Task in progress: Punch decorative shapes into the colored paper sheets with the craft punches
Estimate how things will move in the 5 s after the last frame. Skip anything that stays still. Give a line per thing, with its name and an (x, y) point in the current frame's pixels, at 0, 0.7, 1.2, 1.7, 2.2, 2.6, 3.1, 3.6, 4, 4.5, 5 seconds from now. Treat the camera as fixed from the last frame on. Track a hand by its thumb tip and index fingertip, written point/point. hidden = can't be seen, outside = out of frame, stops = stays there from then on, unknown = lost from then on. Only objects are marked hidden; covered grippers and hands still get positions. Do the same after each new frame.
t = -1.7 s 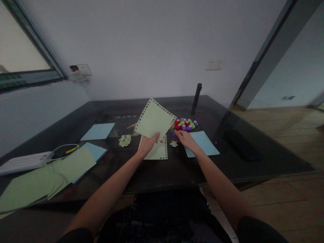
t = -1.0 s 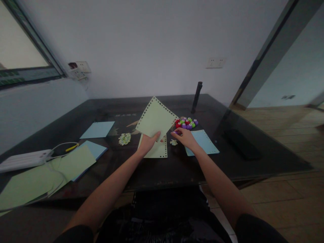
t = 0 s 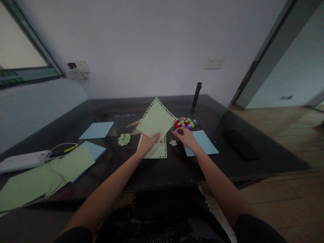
green perforated paper sheet: (156, 119) (162, 123) (170, 130) (171, 129) (173, 128) (176, 131) (196, 133) (197, 140) stops
purple craft punch: (180, 132) (186, 124) (198, 114) (194, 120) hidden hidden hidden (194, 119) stops
left hand: (159, 134)/(159, 132) (161, 137)/(160, 137) (166, 140)/(164, 137) (166, 139)/(164, 137) (167, 140)/(167, 135) (168, 141)/(169, 139) (186, 139)/(185, 136) (191, 148)/(191, 146) (190, 151)/(191, 148) (194, 158)/(197, 151) (195, 157)/(196, 151)
right hand: (173, 132)/(175, 132) (186, 119)/(184, 119) (199, 111)/(197, 111) (193, 117)/(193, 118) (190, 110)/(188, 113) (187, 121)/(189, 120) (205, 124)/(206, 122) (204, 131)/(203, 129) stops

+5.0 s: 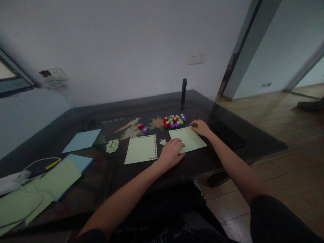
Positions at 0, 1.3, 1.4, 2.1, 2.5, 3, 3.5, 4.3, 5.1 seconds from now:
green perforated paper sheet: (141, 148) (141, 148) (141, 148) (139, 150) (141, 148) (141, 147) (142, 147) (142, 137) (139, 131)
left hand: (184, 154)/(186, 148) (140, 147)/(138, 137) (141, 146)/(138, 137) (141, 147)/(139, 137) (139, 144)/(138, 136) (137, 145)/(137, 136) (137, 145)/(138, 136) (132, 134)/(133, 131) (134, 134)/(135, 134)
right hand: (192, 128)/(190, 126) (152, 141)/(154, 135) (152, 141)/(153, 135) (153, 139)/(151, 135) (154, 136)/(152, 133) (153, 132)/(152, 132) (151, 135)/(152, 133) (154, 130)/(152, 128) (153, 133)/(155, 133)

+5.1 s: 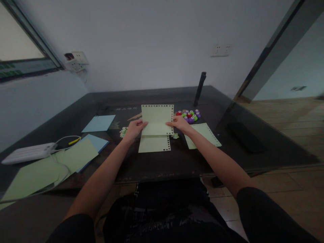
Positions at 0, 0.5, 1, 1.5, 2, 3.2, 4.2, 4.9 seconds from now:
green perforated paper sheet: (157, 120) (159, 119) (177, 107) (180, 108) (181, 107) (179, 108) (175, 109) (176, 109)
red craft punch: (153, 118) (153, 118) (153, 118) (152, 116) (153, 113) (171, 129) stops
left hand: (148, 123)/(148, 124) (148, 121)/(148, 123) (148, 119)/(149, 117) (155, 118)/(153, 116) (156, 116)/(155, 111) (173, 130)/(172, 128) stops
right hand: (166, 124)/(168, 125) (166, 124)/(169, 125) (180, 116)/(182, 118) (182, 119)/(183, 116) (182, 119)/(182, 117) (179, 121)/(179, 120) (175, 126)/(175, 124) (175, 126)/(176, 125)

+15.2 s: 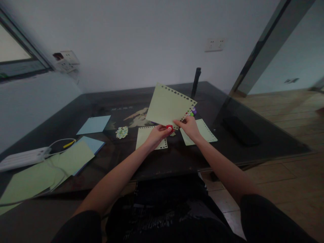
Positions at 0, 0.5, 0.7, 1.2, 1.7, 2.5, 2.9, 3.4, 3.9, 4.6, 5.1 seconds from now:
green perforated paper sheet: (170, 107) (170, 106) (171, 106) (173, 105) (168, 107) (169, 105) (171, 104) (186, 92) (203, 91) (214, 86) (209, 87)
red craft punch: (169, 128) (169, 128) (168, 127) (168, 126) (170, 127) (169, 127) (172, 129) (172, 125) (172, 114) (196, 112) (200, 112)
left hand: (171, 128)/(170, 128) (172, 129)/(168, 128) (171, 129)/(167, 128) (171, 128)/(167, 126) (172, 129)/(171, 128) (172, 129)/(169, 127) (173, 131)/(171, 128) (173, 125)/(172, 122) (175, 118)/(175, 115) (198, 114)/(197, 113) unknown
right hand: (174, 121)/(174, 122) (174, 121)/(174, 122) (173, 122)/(173, 123) (173, 121)/(175, 123) (173, 120)/(174, 121) (174, 120)/(173, 119) (175, 118)/(175, 119) (186, 108)/(186, 110) (200, 108)/(200, 108) (208, 104)/(207, 105) (206, 105)/(204, 105)

